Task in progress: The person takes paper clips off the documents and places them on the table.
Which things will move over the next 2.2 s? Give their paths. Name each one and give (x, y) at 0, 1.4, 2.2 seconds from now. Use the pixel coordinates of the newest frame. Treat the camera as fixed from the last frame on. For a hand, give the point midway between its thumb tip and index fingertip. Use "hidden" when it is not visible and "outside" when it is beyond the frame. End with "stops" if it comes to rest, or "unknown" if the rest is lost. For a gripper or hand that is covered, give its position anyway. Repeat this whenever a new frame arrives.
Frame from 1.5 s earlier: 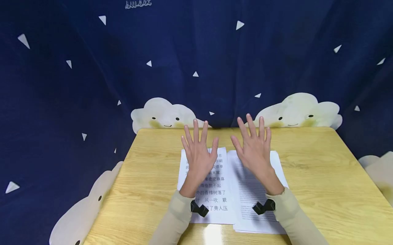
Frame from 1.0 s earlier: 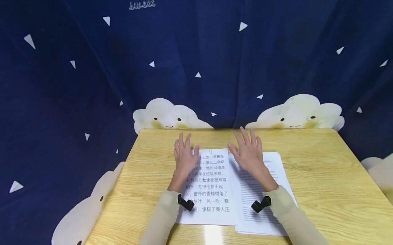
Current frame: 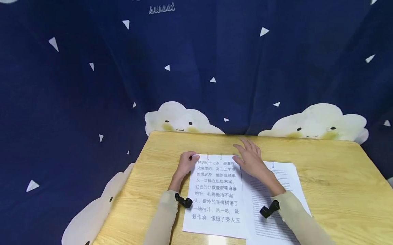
document with large Chinese text: (216, 192) (216, 188) (235, 194)
green paper clip: (221, 157) (223, 147) (244, 147)
pink paper clip: (208, 157) (208, 148) (224, 146)
left hand: (201, 156) (200, 146) (214, 144)
right hand: (234, 151) (224, 144) (247, 145)

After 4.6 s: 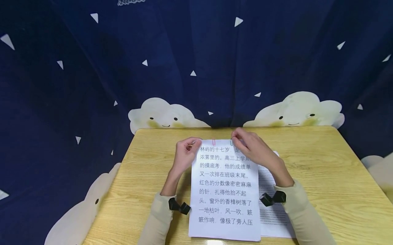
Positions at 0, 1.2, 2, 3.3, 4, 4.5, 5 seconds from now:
green paper clip: (232, 142) (231, 142) (232, 140) (244, 134) (255, 130) (266, 130) (277, 130)
right hand: (234, 139) (233, 139) (235, 138) (247, 132) (258, 129) (269, 129) (280, 128)

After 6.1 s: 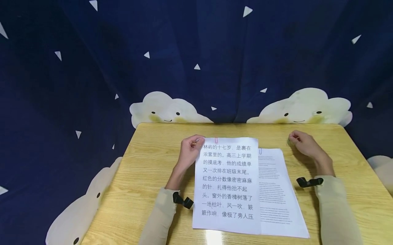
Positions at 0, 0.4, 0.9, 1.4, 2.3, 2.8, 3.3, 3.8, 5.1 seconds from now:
document with large Chinese text: (227, 183) (229, 185) (229, 185) (229, 185) (229, 185) (229, 185) (229, 186) (230, 186) (235, 192)
pink paper clip: (216, 141) (218, 143) (219, 142) (219, 143) (218, 142) (218, 142) (219, 143) (220, 143) (227, 146)
left hand: (208, 140) (210, 142) (210, 141) (210, 141) (210, 141) (210, 141) (210, 141) (211, 142) (218, 145)
right hand: (291, 138) (293, 140) (292, 140) (291, 139) (293, 139) (294, 138) (289, 131) (272, 130) (237, 145)

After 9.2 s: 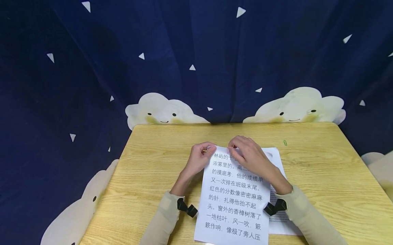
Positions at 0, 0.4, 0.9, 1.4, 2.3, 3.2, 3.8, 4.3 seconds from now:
document with large Chinese text: (235, 194) (235, 194) (236, 194) (237, 195) (237, 195) (236, 193) (231, 191) (228, 187)
pink paper clip: (228, 150) (228, 150) (229, 150) (229, 150) (229, 150) (237, 144) (245, 140) (250, 137)
left hand: (219, 148) (219, 148) (219, 148) (219, 148) (220, 148) (216, 148) (212, 145) (208, 143)
right hand: (230, 149) (230, 148) (231, 148) (231, 148) (231, 148) (240, 142) (248, 137) (253, 134)

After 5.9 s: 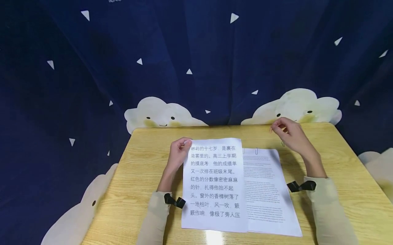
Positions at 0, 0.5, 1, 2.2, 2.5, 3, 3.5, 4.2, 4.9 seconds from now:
document with large Chinese text: (214, 182) (207, 182) (202, 184) (192, 185) (190, 184) (190, 184) stops
pink paper clip: (271, 129) (281, 134) (288, 139) (289, 144) stops
left hand: (194, 142) (187, 143) (183, 145) (175, 146) (175, 146) (176, 146) (178, 146) (217, 142) (236, 151)
right hand: (273, 127) (284, 131) (290, 135) (290, 142) (291, 142) (293, 140) (292, 142) (285, 152) (283, 151)

